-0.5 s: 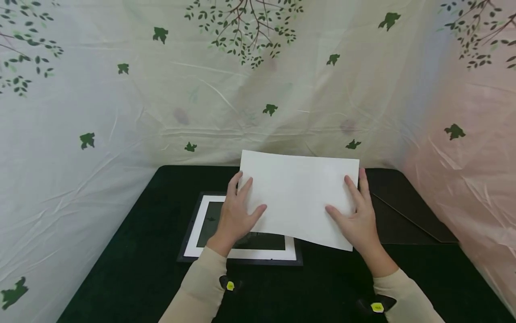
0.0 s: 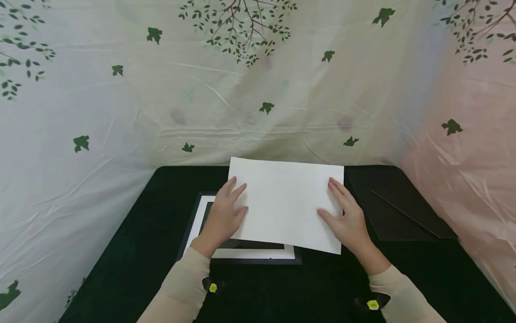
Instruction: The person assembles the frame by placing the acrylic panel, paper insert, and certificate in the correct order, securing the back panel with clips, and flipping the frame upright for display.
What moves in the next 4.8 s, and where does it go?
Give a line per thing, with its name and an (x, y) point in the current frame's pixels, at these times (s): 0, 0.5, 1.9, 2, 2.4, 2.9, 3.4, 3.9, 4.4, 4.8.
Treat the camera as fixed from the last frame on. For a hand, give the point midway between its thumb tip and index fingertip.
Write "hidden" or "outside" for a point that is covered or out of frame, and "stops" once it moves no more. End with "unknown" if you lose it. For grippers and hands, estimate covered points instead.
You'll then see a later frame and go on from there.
white paper sheet: (285, 204) (267, 210) (240, 207) (240, 207) (238, 216) stops
left hand: (247, 196) (231, 204) (210, 208) (210, 209) (208, 218) unknown
right hand: (324, 197) (302, 202) (276, 202) (276, 202) (274, 208) unknown

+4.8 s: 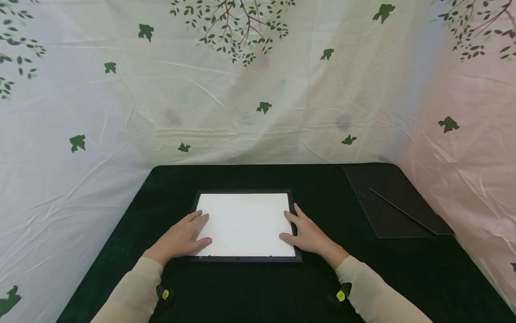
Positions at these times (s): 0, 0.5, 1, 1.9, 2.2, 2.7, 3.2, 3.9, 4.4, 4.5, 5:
black back panel with stand: (391, 199) (391, 199) (391, 199) (391, 199) (392, 200) (388, 199) (389, 199) (366, 202) (350, 204) (348, 204) (345, 203)
left hand: (211, 228) (213, 232) (211, 231) (269, 227) (303, 236) (325, 242) unknown

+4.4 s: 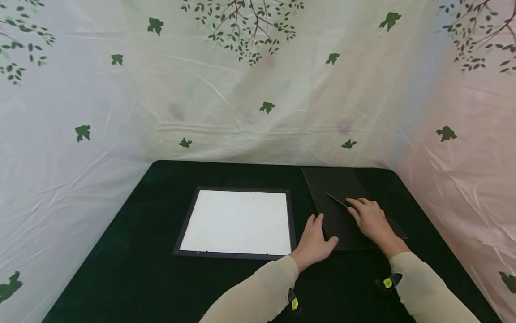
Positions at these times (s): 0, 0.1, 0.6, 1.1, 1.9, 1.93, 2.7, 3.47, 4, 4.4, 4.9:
black back panel with stand: (348, 206) (346, 205) (344, 205) (341, 205) (336, 198) (335, 197) (306, 177) (294, 176) (299, 170) (303, 174) (320, 167)
left hand: (331, 225) (331, 224) (329, 224) (329, 223) (321, 218) (319, 218) (284, 201) (270, 196) (268, 194) (265, 191) (280, 194)
right hand: (349, 204) (348, 204) (345, 204) (345, 204) (346, 201) (346, 201) (316, 194) (303, 190) (313, 183) (318, 180) (330, 176)

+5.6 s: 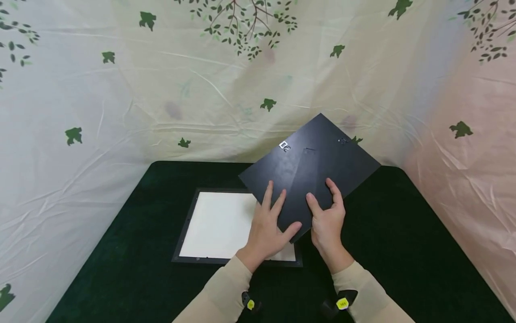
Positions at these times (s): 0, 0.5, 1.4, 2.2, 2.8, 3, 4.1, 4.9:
black back panel with stand: (310, 175) (304, 179) (290, 184) (296, 184) (290, 181) (289, 181) (262, 200) (242, 217)
left hand: (293, 206) (283, 201) (254, 195) (248, 187) (239, 184) (238, 184) (215, 201) (197, 218)
right hand: (318, 185) (323, 184) (347, 178) (347, 182) (338, 181) (336, 181) (303, 198) (287, 210)

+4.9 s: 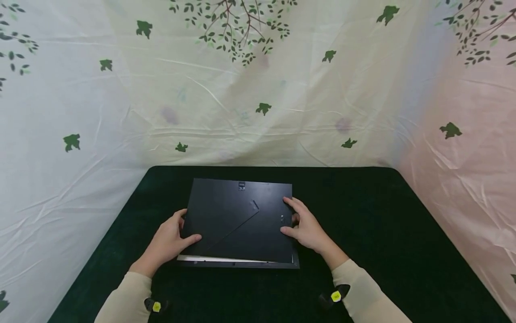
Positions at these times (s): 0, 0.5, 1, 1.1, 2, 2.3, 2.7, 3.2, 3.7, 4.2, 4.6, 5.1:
left hand: (194, 222) (194, 225) (194, 228) (194, 227) (197, 226) (197, 225) (199, 228) (199, 228) (200, 232) (204, 232) stops
right hand: (283, 213) (284, 212) (283, 212) (283, 213) (282, 214) (282, 213) (283, 215) (284, 214) (283, 220) (279, 224) stops

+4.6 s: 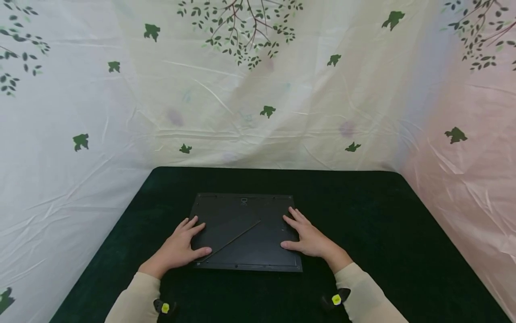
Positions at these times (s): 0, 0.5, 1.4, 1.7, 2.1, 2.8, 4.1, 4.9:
black back panel with stand: (243, 229) (243, 229) (261, 224) (269, 225) stops
black picture frame: (239, 267) (240, 267) (260, 262) (268, 261) stops
left hand: (209, 236) (208, 235) (226, 230) (234, 230) (237, 230) (251, 236) (250, 235) unknown
right hand: (283, 228) (283, 228) (298, 222) (306, 223) (306, 225) (306, 227) (301, 245) (302, 244)

